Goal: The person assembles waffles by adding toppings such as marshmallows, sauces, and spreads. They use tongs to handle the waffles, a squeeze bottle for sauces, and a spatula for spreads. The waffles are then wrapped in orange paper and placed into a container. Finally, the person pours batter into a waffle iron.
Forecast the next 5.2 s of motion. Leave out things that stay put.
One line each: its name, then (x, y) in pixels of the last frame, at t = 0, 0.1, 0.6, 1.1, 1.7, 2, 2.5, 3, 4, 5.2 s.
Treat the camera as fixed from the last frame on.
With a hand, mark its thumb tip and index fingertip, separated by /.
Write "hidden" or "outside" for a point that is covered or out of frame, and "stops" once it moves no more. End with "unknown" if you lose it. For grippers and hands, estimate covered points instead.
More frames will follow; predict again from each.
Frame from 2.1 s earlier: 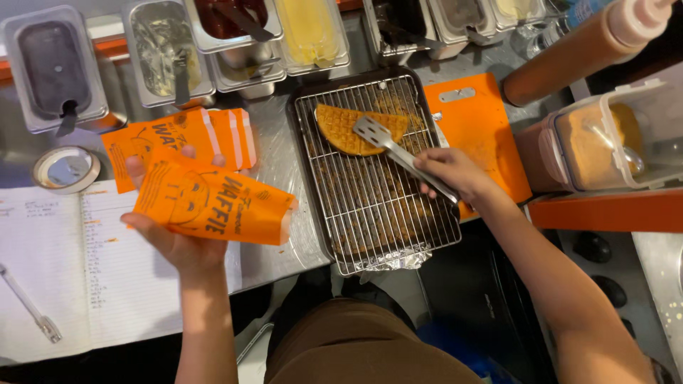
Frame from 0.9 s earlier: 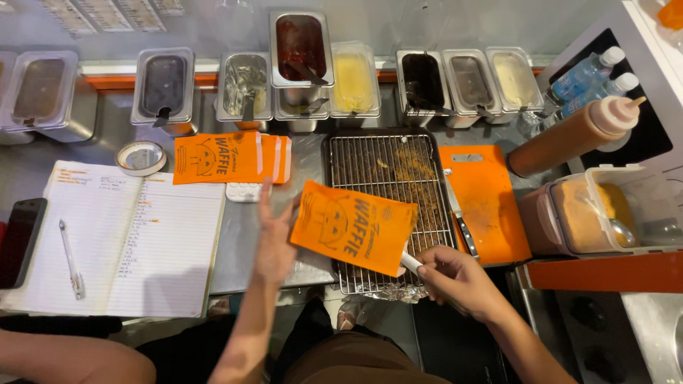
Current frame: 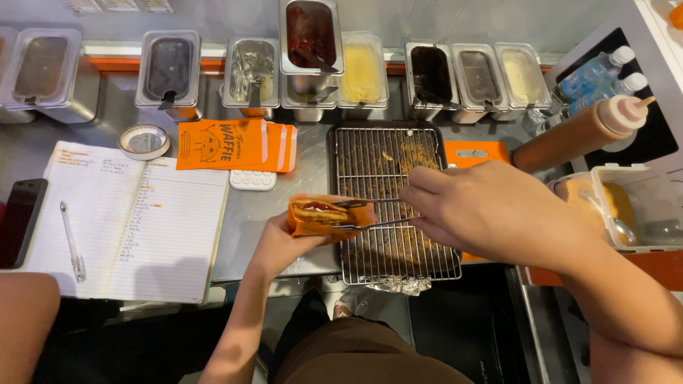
folded half-moon waffle: (321, 213) (316, 204) (89, 146) hidden hidden hidden hidden hidden hidden hidden
orange paper waffle bag: (326, 222) (322, 219) (128, 173) outside outside outside outside hidden hidden hidden
metal slotted tongs: (384, 211) (382, 200) (398, 162) (401, 143) stops
left hand: (324, 237)/(322, 217) (317, 232)/(312, 210) (126, 174)/(105, 157) (4, 84)/outside (59, 122)/(39, 106) (104, 139)/(90, 125) (156, 142)/(146, 128) (218, 121)/(215, 107) (474, 269)/(483, 258) outside
right hand: (420, 230)/(418, 203) (428, 220)/(424, 191) (424, 181)/(423, 160) (396, 196)/(398, 189) (421, 233)/(420, 221) (425, 237)/(428, 226) (451, 268)/(458, 249) (440, 302)/(447, 293) outside outside

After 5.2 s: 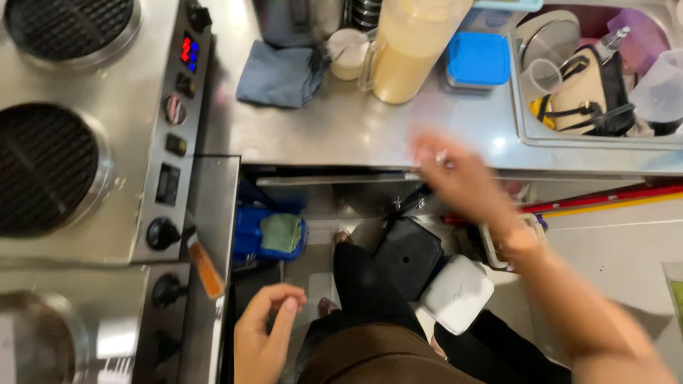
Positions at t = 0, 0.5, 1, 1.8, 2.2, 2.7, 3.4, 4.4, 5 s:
clear plastic batter pitcher: (408, 51) (408, 51) (489, 91) (426, 14) (313, 56) (221, 99) (134, 156) (111, 163) (107, 174)
white plastic ladle: hidden (614, 7) (614, 7) outside (337, 32) (241, 78) (165, 103) (151, 86) outside
clear plastic pitcher lid: hidden (460, 71) outside hidden hidden hidden hidden hidden hidden
left hand: (294, 299)/(300, 292) (408, 156)/(389, 123) (441, 146)/(411, 145) (421, 104)/(386, 130) (335, 130)/(310, 163) (266, 158)/(253, 197) (192, 215)/(177, 253) (165, 222)/(149, 257) (160, 234)/(140, 270)
right hand: (423, 157)/(416, 146) (469, 81)/(465, 71) outside outside outside (271, 9)/(252, 4) (193, 24)/(150, 35) outside outside

